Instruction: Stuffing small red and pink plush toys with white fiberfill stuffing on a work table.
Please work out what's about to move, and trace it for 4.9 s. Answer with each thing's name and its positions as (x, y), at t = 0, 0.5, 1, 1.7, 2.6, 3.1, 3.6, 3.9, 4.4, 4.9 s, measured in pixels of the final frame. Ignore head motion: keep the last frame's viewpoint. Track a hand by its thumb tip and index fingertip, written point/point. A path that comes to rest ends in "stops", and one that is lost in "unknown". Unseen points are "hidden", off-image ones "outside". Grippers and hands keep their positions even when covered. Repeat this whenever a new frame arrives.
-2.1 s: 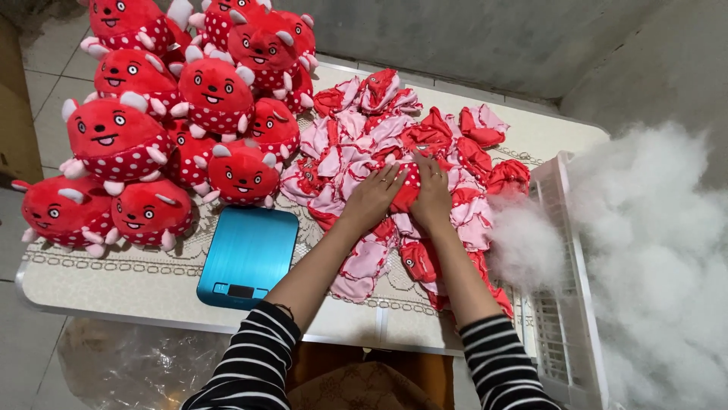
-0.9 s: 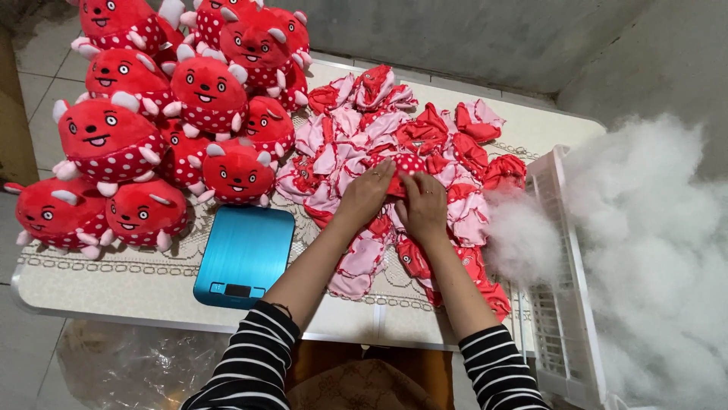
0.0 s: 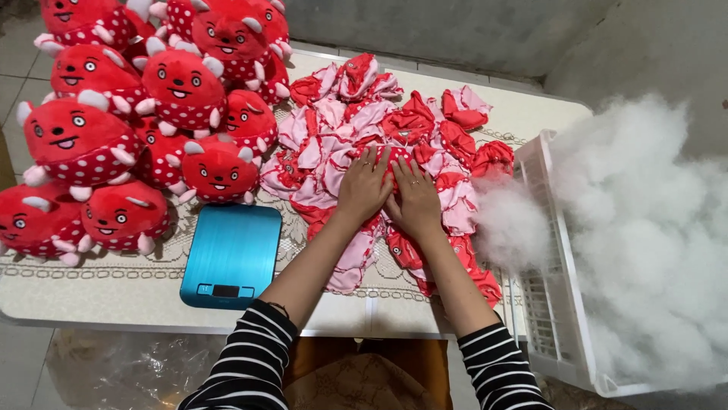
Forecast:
round clump of white fiberfill: (511, 225) (525, 233) (513, 222) (520, 221) (516, 219) (512, 225) stops
small tuft of white fiberfill: hidden hidden hidden hidden hidden (446, 178) (411, 167) (391, 185) hidden hidden
left hand: (389, 176)/(389, 147) (468, 205)/(484, 184) (478, 216)/(495, 192) (484, 198)/(490, 190) (458, 170)/(458, 170) (442, 172)/(444, 161) (391, 179)/(389, 143) (387, 175)/(381, 140) (389, 177)/(386, 148) (378, 174)/(382, 145)
right hand: (391, 193)/(392, 163) (478, 203)/(483, 185) (504, 232)/(505, 197) (501, 205)/(500, 201) (495, 210)/(494, 204) (442, 194)/(448, 152) (410, 174)/(405, 162) (385, 195)/(383, 188) (395, 166)/(392, 157) (388, 186)/(389, 154)

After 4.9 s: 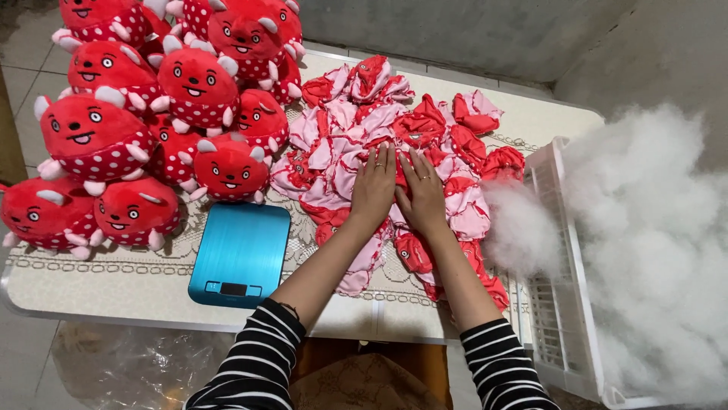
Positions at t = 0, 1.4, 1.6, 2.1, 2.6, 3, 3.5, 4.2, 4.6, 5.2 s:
left hand: (388, 174)/(393, 146) (393, 184)/(395, 161) (384, 193)/(398, 157) (391, 185)/(400, 166) (385, 178)/(396, 158) (390, 188)/(394, 170) (392, 187)/(403, 157) (383, 180)/(379, 173) (381, 177)/(397, 149) (388, 176)/(397, 165)
right hand: (398, 186)/(400, 155) (392, 163)/(395, 147) (400, 179)/(406, 141) (402, 166)/(403, 145) (395, 171)/(404, 144) (399, 162)/(395, 146) (405, 183)/(411, 142) (398, 178)/(410, 156) (392, 181)/(395, 165) (405, 176)/(416, 153)

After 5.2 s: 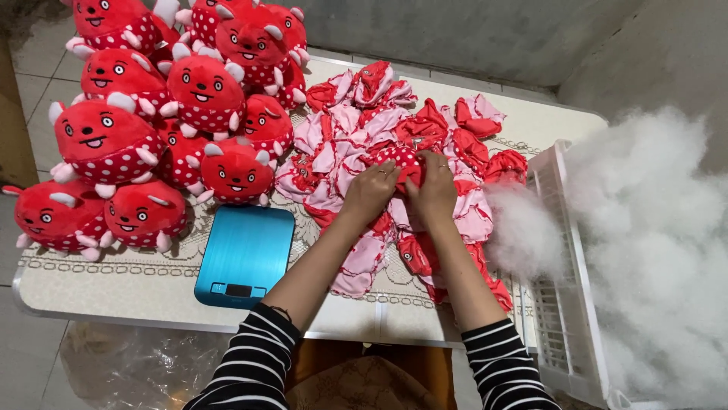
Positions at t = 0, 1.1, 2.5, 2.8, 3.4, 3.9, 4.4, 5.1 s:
right hand: (407, 179)/(418, 156) (414, 182)/(405, 166) (399, 193)/(401, 171) (396, 190)/(404, 181) (405, 189)/(401, 174) stops

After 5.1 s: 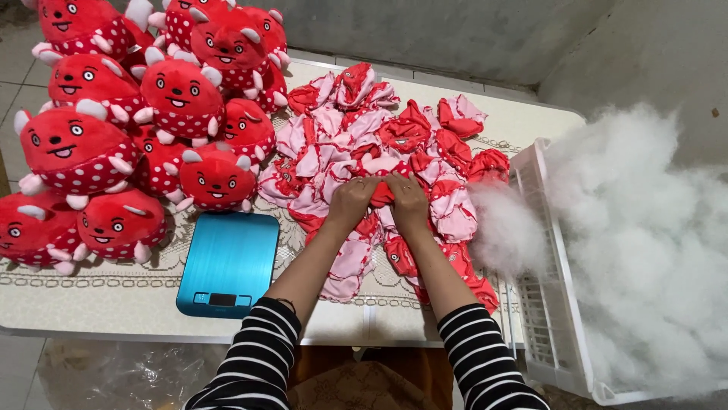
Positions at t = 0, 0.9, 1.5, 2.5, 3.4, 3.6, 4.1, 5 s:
left hand: (371, 185)/(379, 179) (371, 184)/(377, 178) (383, 196)/(399, 165) (445, 198)/(452, 173) (483, 209)/(490, 201) (494, 209)/(506, 192) (485, 201)/(482, 201) (473, 194)/(471, 192)
right hand: (393, 189)/(385, 178) (389, 187)/(384, 168) (388, 197)/(390, 176) (454, 194)/(457, 174) (507, 215)/(507, 207) (499, 209)/(502, 205) (505, 208)/(503, 209) (497, 214)/(495, 215)

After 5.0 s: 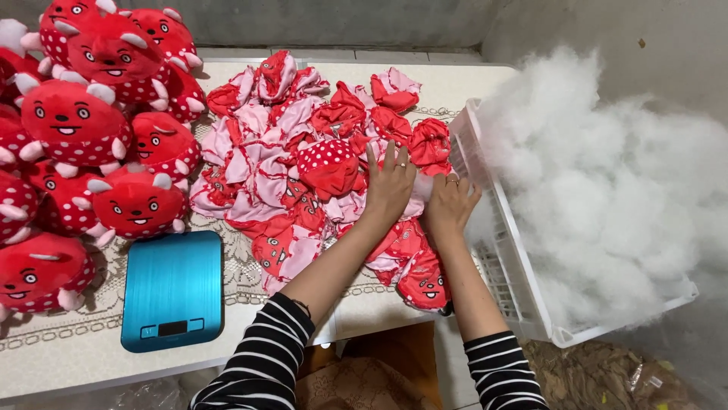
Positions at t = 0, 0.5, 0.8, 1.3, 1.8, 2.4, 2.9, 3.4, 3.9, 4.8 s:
small tuft of white fiberfill: (419, 187) (410, 179) (390, 173) (336, 162) (332, 179) hidden hidden hidden hidden hidden
left hand: (409, 171)/(408, 169) (396, 163)/(396, 161) (379, 159)/(379, 157) (328, 179)/(322, 143) (318, 168)/(311, 138) (318, 168)/(310, 141) (324, 171)/(315, 144) (316, 168)/(308, 143) (321, 169)/(315, 143) (330, 178)/(326, 154)
right hand: (439, 185)/(437, 186) (411, 192)/(419, 148) (384, 175)/(386, 142) (335, 172)/(326, 160) (331, 179)/(329, 172) (322, 174)/(317, 160) (331, 161)/(328, 160) (321, 170)/(312, 147) (311, 163)/(308, 136) (325, 151)/(315, 142)

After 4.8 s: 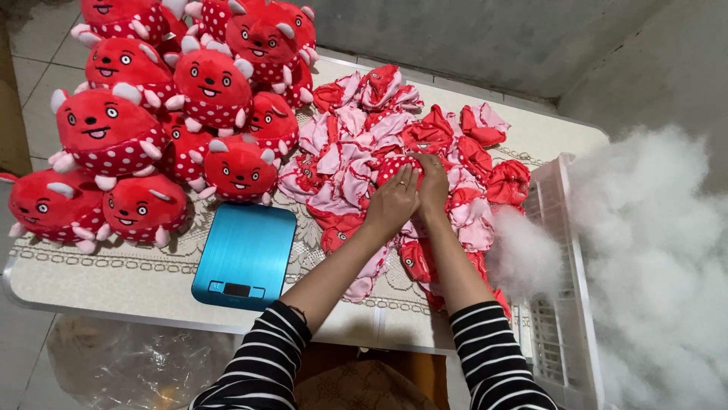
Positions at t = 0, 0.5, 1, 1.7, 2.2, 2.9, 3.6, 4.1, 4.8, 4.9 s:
left hand: (414, 191)/(418, 169) (395, 189)/(404, 159) (410, 208)/(409, 179) (397, 194)/(406, 178) (393, 183)/(406, 165) (391, 183)/(399, 170) (391, 181)/(400, 165) (396, 183)/(411, 166) (398, 193)/(412, 176) (398, 192)/(412, 174)
right hand: (416, 166)/(409, 155) (419, 190)/(413, 155) (423, 185)/(416, 165) (405, 176)/(400, 155) (405, 182)/(409, 167) (418, 205)/(414, 155) (420, 200)/(408, 155) (423, 189)/(409, 166) (428, 183)/(419, 166) (422, 198)/(416, 160)

